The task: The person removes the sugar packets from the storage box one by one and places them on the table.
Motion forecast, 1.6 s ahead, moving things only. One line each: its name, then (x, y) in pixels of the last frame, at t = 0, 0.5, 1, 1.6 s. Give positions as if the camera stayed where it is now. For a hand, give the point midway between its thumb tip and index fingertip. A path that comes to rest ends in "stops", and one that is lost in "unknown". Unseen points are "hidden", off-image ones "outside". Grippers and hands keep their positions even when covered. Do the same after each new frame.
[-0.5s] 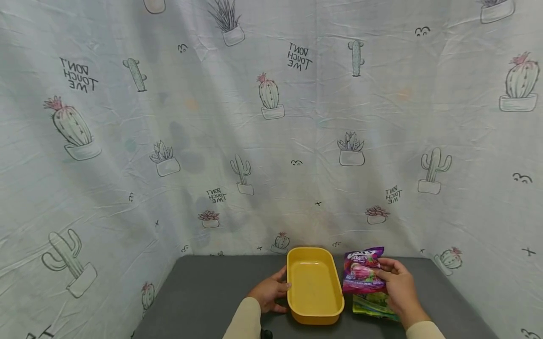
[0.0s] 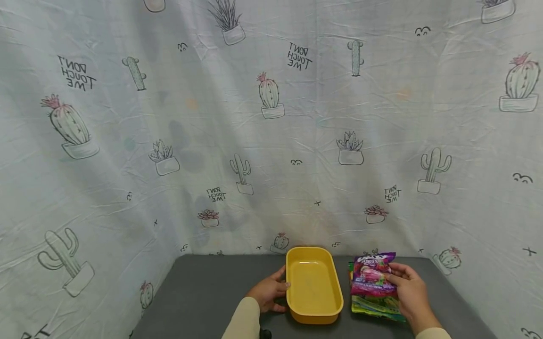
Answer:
purple Fox's candy packet: (373, 275) (374, 286) stops
right hand: (385, 271) (392, 284) (402, 297) (404, 282)

